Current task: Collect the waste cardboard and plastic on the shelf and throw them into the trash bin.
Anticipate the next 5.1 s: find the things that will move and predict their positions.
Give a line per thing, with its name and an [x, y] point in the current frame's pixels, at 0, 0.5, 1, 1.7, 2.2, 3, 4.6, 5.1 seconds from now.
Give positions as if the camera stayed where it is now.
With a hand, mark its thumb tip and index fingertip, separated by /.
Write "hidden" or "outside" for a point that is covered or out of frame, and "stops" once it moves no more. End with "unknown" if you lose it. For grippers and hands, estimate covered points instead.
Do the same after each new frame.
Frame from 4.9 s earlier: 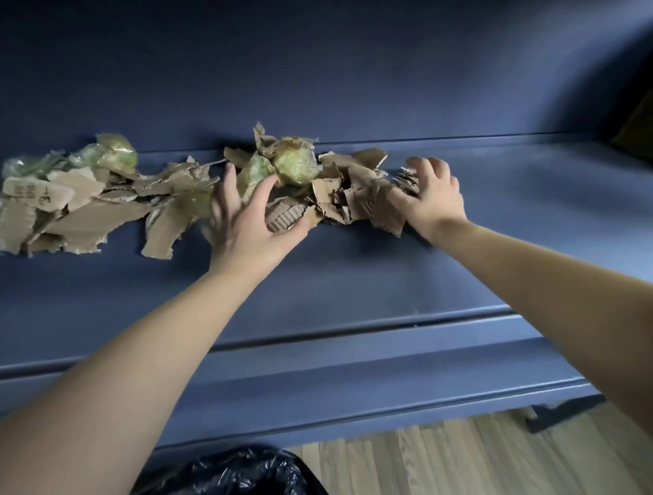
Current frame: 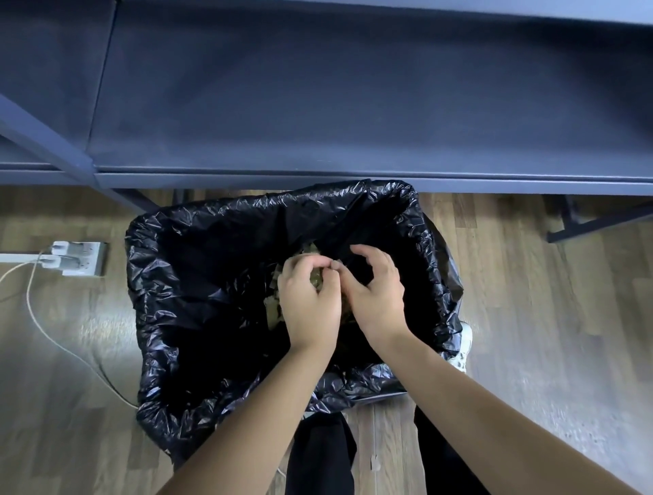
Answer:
right hand: [335, 260]/[348, 243] [348, 221]/[361, 195] outside outside outside outside unknown

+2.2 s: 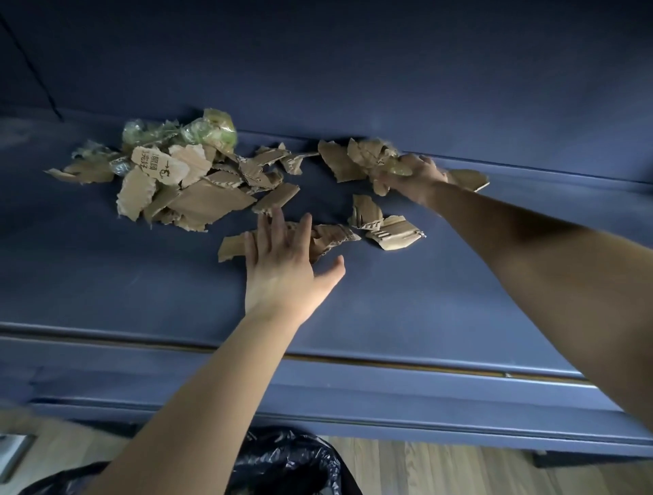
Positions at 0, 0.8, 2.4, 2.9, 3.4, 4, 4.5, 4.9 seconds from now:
bunch of corrugated and taped cardboard scraps: [191, 187] [191, 187] [328, 193] [344, 217] [352, 205] [345, 209] [189, 487] outside
bunch of yellow-green plastic and cardboard scraps: [207, 133] [207, 133] hidden [329, 154] [257, 195] stops
left hand: [340, 257]/[303, 217] [352, 255]/[297, 186] [347, 256]/[316, 230] [350, 256]/[320, 211] [371, 230]/[331, 184] [354, 263]/[317, 195] outside outside
right hand: [377, 175]/[396, 159] [340, 136]/[348, 132] unknown

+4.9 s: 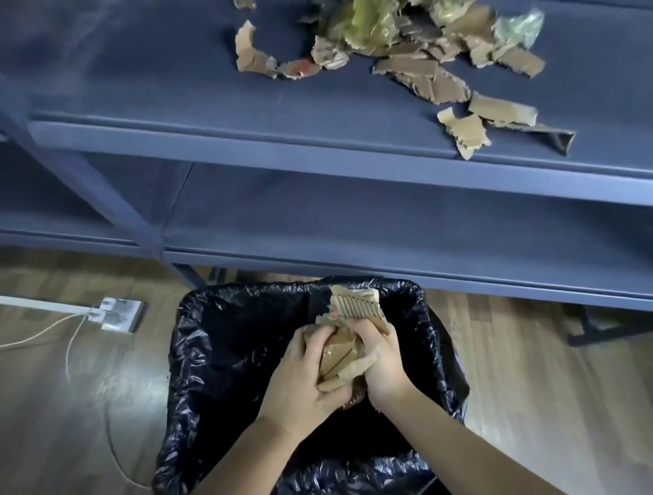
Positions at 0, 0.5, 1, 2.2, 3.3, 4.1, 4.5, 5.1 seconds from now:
bunch of corrugated and taped cardboard scraps: [347, 337] [344, 355] [337, 359] [324, 366] stops
bunch of yellow-green plastic and cardboard scraps: [377, 31] [377, 31] [377, 31] [377, 31] [405, 33] [427, 29] [410, 29] [422, 31]
left hand: [349, 381]/[340, 327] [347, 393]/[333, 342] [336, 405]/[307, 334] [357, 89]/[314, 19] [408, 8]/[395, 13] [446, 9]/[411, 24] [402, 4]/outside [430, 26]/outside
right hand: [337, 318]/[337, 334] [336, 341]/[338, 351] [342, 337]/[335, 336] [426, 115]/[484, 50] outside [467, 9]/outside outside/[456, 6] [421, 3]/outside

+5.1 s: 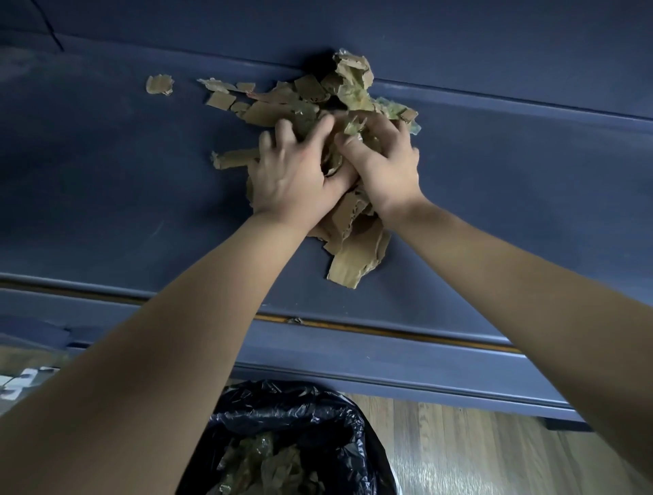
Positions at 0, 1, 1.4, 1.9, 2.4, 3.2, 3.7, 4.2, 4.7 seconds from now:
bunch of yellow-green plastic and cardboard scraps: [337, 158] [333, 48] [305, 131] [251, 293] [263, 401] [255, 393] [266, 453] stops
left hand: [348, 151]/[322, 108] [326, 26]/outside [268, 152]/[258, 88] outside/[169, 379] outside outside outside outside [239, 382]/[224, 285]
right hand: [333, 129]/[338, 109] outside [210, 130]/[226, 75] outside outside outside/[283, 476] outside outside [379, 354]/[378, 286]

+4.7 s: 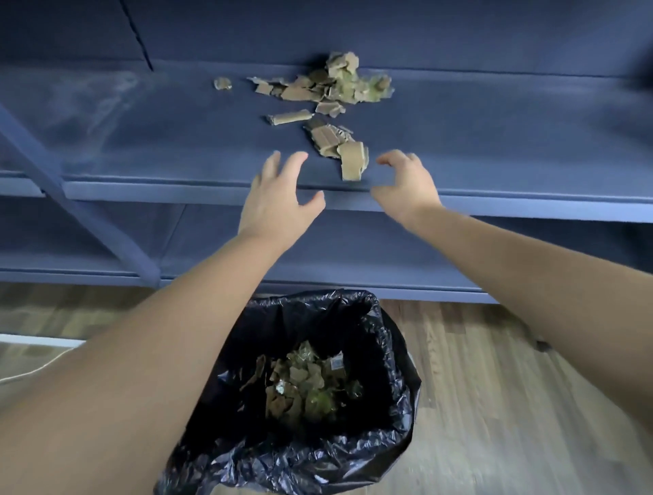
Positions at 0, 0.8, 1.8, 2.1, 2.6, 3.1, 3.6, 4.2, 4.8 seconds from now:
bunch of brown cardboard strips and plastic: [337, 112] [337, 112] [326, 122] [323, 123] [326, 124] [334, 129] [333, 128] [316, 113] [335, 108]
left hand: [316, 186]/[304, 147] [319, 123]/[292, 92] [274, 93]/[253, 71] [279, 77]/[252, 58] [306, 84]/[297, 86] [341, 93]/[322, 89] [353, 144]/[344, 155] [341, 132]/[300, 77] [352, 115]/[320, 74]
right hand: [379, 184]/[375, 158] [347, 99]/[357, 77] [305, 116]/[311, 95] [310, 114]/[313, 97] [312, 115]/[311, 99] [332, 105]/[317, 109] [344, 94]/[319, 81] [306, 78]/[320, 72] [334, 84]/[337, 92]

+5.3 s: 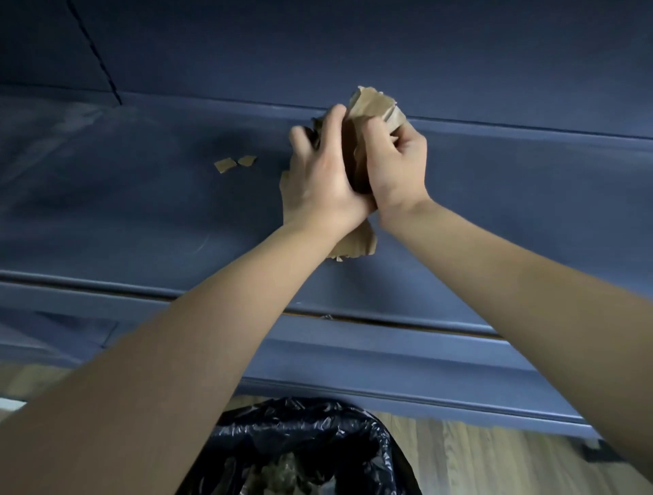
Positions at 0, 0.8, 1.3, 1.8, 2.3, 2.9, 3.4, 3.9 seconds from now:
bunch of brown cardboard strips and plastic: [357, 153] [375, 185] [353, 277] [322, 394] [335, 453] [292, 484] stops
bunch of small cardboard bits: hidden hidden [324, 211] [324, 211] [324, 211] [324, 211] [325, 218] [312, 200]
left hand: [377, 180]/[339, 105] [381, 294]/[334, 180] outside/[340, 406] outside/[292, 488] outside [233, 427]/[269, 395] [288, 245]/[276, 196] [320, 210]/[300, 172]
right hand: [360, 124]/[370, 143] [362, 217]/[378, 267] [372, 462]/outside outside outside [274, 435]/[262, 493] [311, 265]/[343, 206] [313, 168]/[318, 147]

